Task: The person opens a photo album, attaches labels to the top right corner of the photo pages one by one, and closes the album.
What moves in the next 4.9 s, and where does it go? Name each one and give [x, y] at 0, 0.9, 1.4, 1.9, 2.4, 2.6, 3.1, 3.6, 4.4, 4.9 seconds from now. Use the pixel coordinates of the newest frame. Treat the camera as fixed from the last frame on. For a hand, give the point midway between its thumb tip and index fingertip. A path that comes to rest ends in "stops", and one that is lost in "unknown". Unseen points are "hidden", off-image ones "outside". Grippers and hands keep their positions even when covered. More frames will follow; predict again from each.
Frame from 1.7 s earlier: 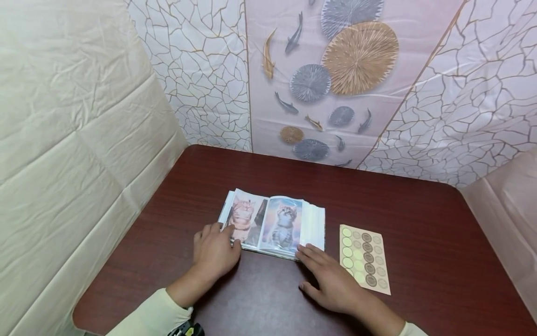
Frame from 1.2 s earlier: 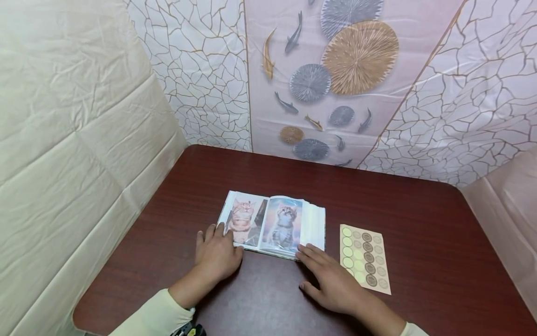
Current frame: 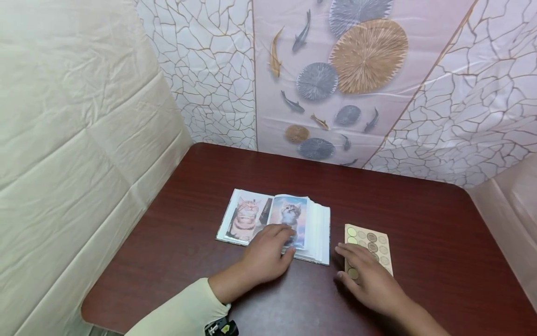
sheet of round gold stickers: [369, 252] [369, 252] [369, 252] [367, 257] [365, 258] [365, 258] [363, 258] [361, 258] [361, 262] [361, 265]
left hand: [299, 239] [336, 255] [348, 255] [352, 253] [351, 247] [351, 245] [355, 240] [357, 243] stops
right hand: [340, 260] [365, 252] [367, 253] [366, 254] [366, 256] [367, 256] [366, 256] [364, 256] [370, 245] [371, 244]

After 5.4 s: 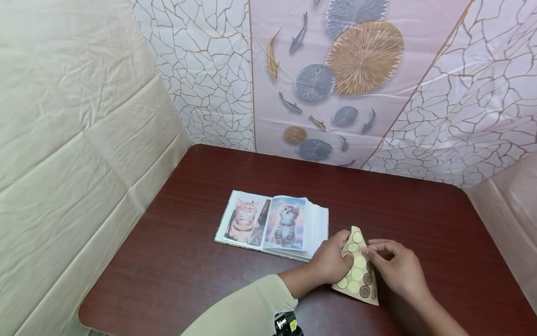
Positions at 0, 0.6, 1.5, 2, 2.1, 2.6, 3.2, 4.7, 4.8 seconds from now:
round gold sticker: hidden hidden [359, 250] [363, 249] [364, 248] [376, 248] [365, 251] [359, 250] [359, 249]
left hand: [357, 247] [357, 247] [360, 247] [356, 245] [355, 243] [350, 242] [350, 243] [310, 240] [305, 240]
right hand: [369, 248] [369, 248] [364, 252] [367, 252] [369, 252] [382, 249] [372, 251] [368, 247] [368, 247]

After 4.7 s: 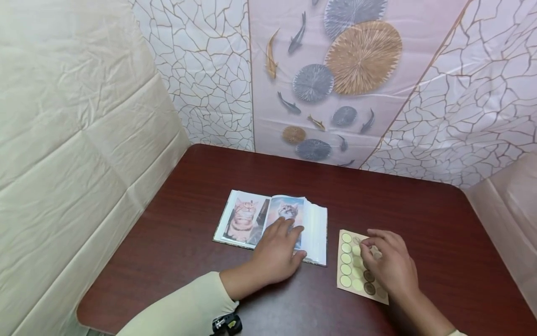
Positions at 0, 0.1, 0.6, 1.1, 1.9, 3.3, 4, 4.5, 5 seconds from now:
round gold sticker: [357, 249] [357, 249] [354, 240] [341, 227] [315, 208] [290, 196] [281, 195] [274, 195] [270, 196]
left hand: [308, 239] [304, 240] [296, 248] [297, 250] [298, 253] unknown
right hand: [367, 246] [367, 246] [363, 242] [350, 232] [326, 212] [299, 197] [289, 195] [283, 195] [279, 194]

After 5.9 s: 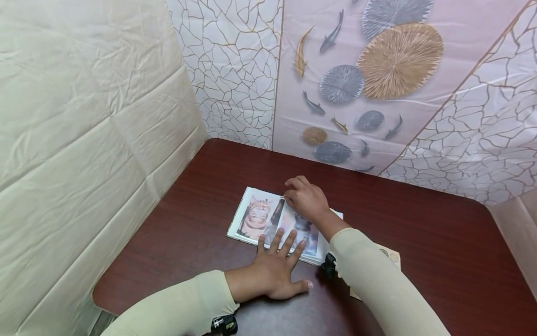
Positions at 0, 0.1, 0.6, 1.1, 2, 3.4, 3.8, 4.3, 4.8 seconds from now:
right hand: [291, 196] [290, 196] [288, 197] [286, 199] [285, 207] [304, 206] [316, 211] [336, 220] [354, 230]

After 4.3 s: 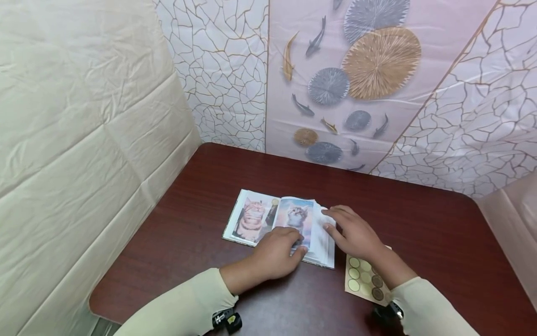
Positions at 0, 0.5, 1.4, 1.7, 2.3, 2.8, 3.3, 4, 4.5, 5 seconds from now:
sheet of round gold stickers: [367, 277] [367, 277] [367, 277] [367, 277] [382, 270] [382, 271] [381, 271] [381, 272] [376, 273] [375, 275]
left hand: [309, 242] [319, 245] [341, 257] [349, 261] [358, 263] [360, 253] [359, 241] [372, 249] stops
right hand: [327, 218] [345, 227] [369, 239] [375, 243] [379, 254] [380, 254] [378, 256] [379, 250] stops

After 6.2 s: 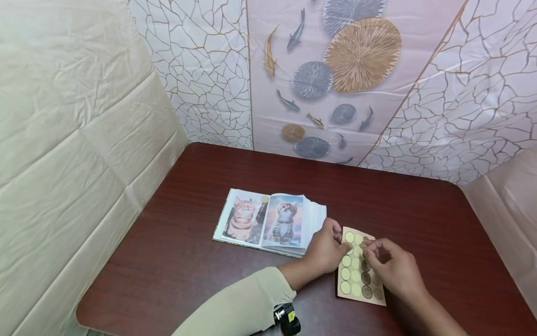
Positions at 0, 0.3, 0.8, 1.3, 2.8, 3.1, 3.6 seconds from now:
round gold sticker: [365, 245] [364, 248] [365, 245] [365, 241] [345, 222] [337, 216] [322, 208]
left hand: [349, 238] [353, 242] [350, 247] [352, 253] [314, 257] [313, 258] unknown
right hand: [371, 250] [370, 252] [370, 250] [372, 244] [354, 224] [345, 217] [331, 209]

